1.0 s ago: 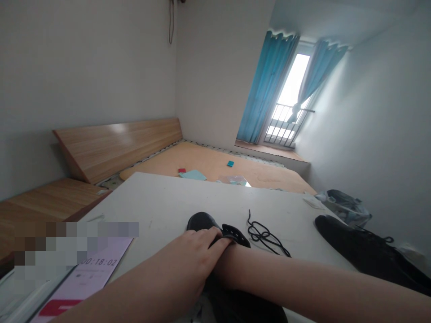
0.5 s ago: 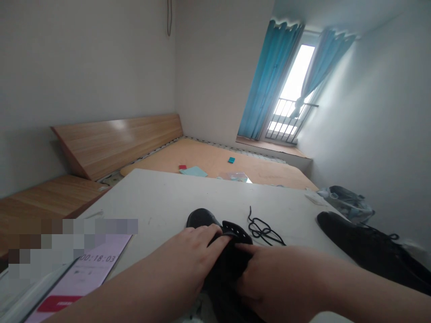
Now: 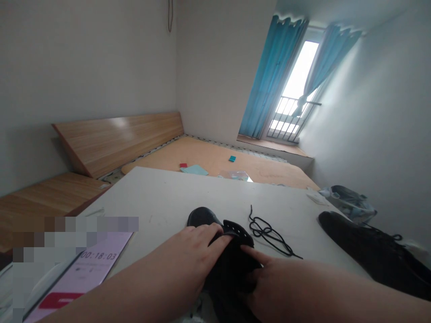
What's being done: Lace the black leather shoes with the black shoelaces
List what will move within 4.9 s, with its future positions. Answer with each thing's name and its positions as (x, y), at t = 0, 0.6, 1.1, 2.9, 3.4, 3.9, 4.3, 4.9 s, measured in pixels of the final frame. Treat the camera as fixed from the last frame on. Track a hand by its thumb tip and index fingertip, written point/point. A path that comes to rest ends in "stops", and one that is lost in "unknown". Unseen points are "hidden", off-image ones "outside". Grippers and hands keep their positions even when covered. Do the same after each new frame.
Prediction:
black shoelace: (267, 232) (267, 232) (267, 232) (252, 224) (266, 224) (216, 169) (211, 154) (179, 177)
right hand: outside outside outside/(287, 321) (255, 238)/(257, 237) (270, 202)/(262, 211) (264, 166)/(269, 183) (291, 167)/(301, 170) (291, 190)/(289, 196)

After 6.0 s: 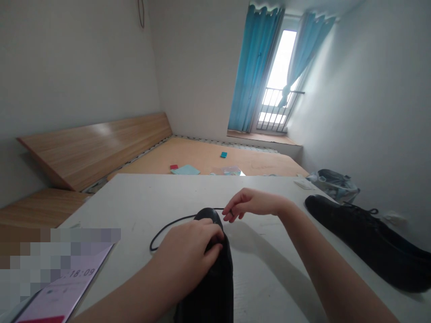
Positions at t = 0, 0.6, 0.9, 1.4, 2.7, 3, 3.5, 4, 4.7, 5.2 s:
black leather shoe: (211, 274) (212, 278) (212, 280) (212, 280) (202, 275) stops
black shoelace: (175, 222) (176, 216) (176, 216) (175, 215) (221, 212) (218, 229) (199, 231) (166, 199) (194, 215) (187, 230)
left hand: (216, 245)/(220, 250) (218, 245)/(221, 245) (217, 242)/(219, 243) (216, 238)/(219, 244) (206, 214)/(206, 224) (207, 206)/(208, 215) (193, 191)/(196, 176) (141, 160)/(151, 148) (187, 218)/(182, 231) (177, 230)/(174, 245)
right hand: (232, 212)/(223, 217) (232, 239)/(240, 245) (230, 234)/(235, 241) (228, 247)/(233, 241) (222, 201)/(207, 194) (228, 190)/(213, 203) (216, 202)/(224, 220) (194, 217)/(197, 236) (194, 215)/(206, 225) (203, 241)/(198, 234)

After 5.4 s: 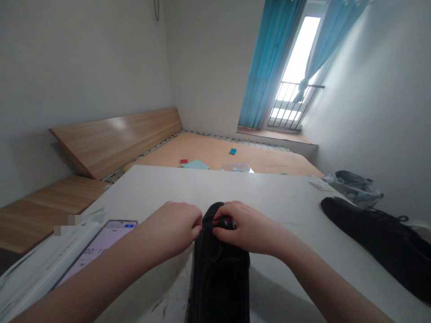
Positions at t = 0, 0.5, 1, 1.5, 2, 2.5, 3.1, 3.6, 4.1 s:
black shoelace: (204, 222) (206, 224) (214, 207) (233, 218) (230, 219) (233, 218) (246, 218) (250, 260) (260, 199)
left hand: (197, 224)/(195, 236) (202, 225)/(198, 234) (209, 212)/(208, 225) (229, 195)/(225, 195) (224, 191)/(221, 195) (225, 191)/(221, 197) (224, 190)/(226, 185) unknown
right hand: (217, 232)/(213, 226) (216, 230)/(211, 234) (218, 210)/(217, 214) (234, 179)/(236, 194) (223, 193)/(226, 190) (221, 194)/(223, 190) (254, 197)/(262, 209) (260, 260)/(286, 308) (285, 169)/(287, 200)

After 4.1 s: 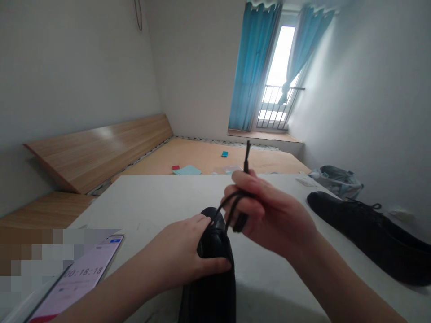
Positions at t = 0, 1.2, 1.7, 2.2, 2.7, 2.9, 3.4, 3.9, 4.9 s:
black shoelace: (228, 203) (214, 228) (192, 232) (194, 230) (193, 231) (193, 231) (196, 236) (217, 221) (231, 233)
left hand: (229, 263)/(218, 238) (115, 135)/(116, 163) (191, 219)/(182, 240) (182, 238)/(181, 250) (180, 239)/(178, 250) (180, 239)/(178, 248) (188, 241)/(187, 252) (197, 216)/(202, 217) (219, 252)/(220, 249)
right hand: (244, 174)/(255, 201) (275, 147)/(270, 155) (199, 231)/(207, 240) (209, 246)/(207, 246) (209, 247)/(209, 250) (208, 246)/(209, 249) (209, 243)/(202, 247) (226, 186)/(229, 198) (236, 229)/(231, 229)

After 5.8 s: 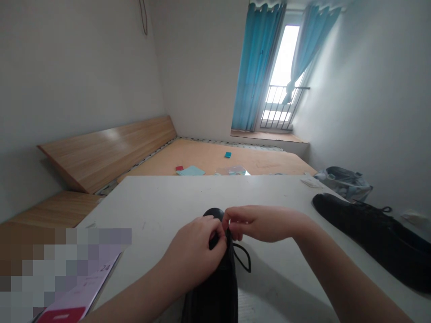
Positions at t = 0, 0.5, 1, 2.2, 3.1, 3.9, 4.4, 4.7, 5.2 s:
black shoelace: (239, 251) (218, 227) (214, 223) (234, 225) (227, 229) (233, 204) (215, 234) (230, 244) (233, 246)
left hand: (221, 237)/(221, 244) (195, 187)/(210, 171) (216, 192)/(219, 192) (207, 230)/(221, 195) (227, 258)/(225, 241) (211, 193)/(209, 220) (180, 180)/(163, 204) (193, 236)/(189, 255) (195, 246)/(188, 268)
right hand: (231, 229)/(230, 234) (220, 197)/(212, 206) (207, 196)/(211, 205) (237, 196)/(240, 202) (221, 199)/(230, 229) (244, 164)/(245, 174) (248, 201)/(250, 205) (241, 245)/(244, 249) (240, 256)/(237, 250)

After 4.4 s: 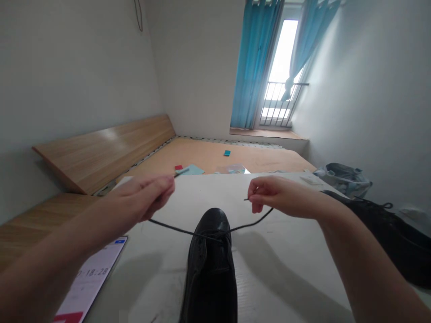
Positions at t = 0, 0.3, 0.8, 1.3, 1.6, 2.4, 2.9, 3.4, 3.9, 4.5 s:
black shoelace: (214, 236) (230, 245) (233, 247) (226, 244) (224, 242) (226, 240) (226, 245) (231, 253) (220, 237) (216, 227)
left hand: (176, 181)/(159, 207) (191, 238)/(188, 258) (194, 248)/(188, 271) (197, 248)/(192, 261) (197, 249)/(206, 246) (206, 257)/(205, 261) (205, 246)/(208, 258) (214, 225)/(213, 235) (216, 243)/(231, 239) (212, 224)/(213, 234)
right hand: (248, 201)/(250, 204) (241, 246)/(244, 251) (241, 258)/(237, 252) (232, 267)/(228, 249) (230, 267)/(226, 248) (230, 257)/(226, 250) (232, 256)/(230, 263) (223, 249)/(223, 251) (214, 240)/(207, 243) (215, 221)/(236, 275)

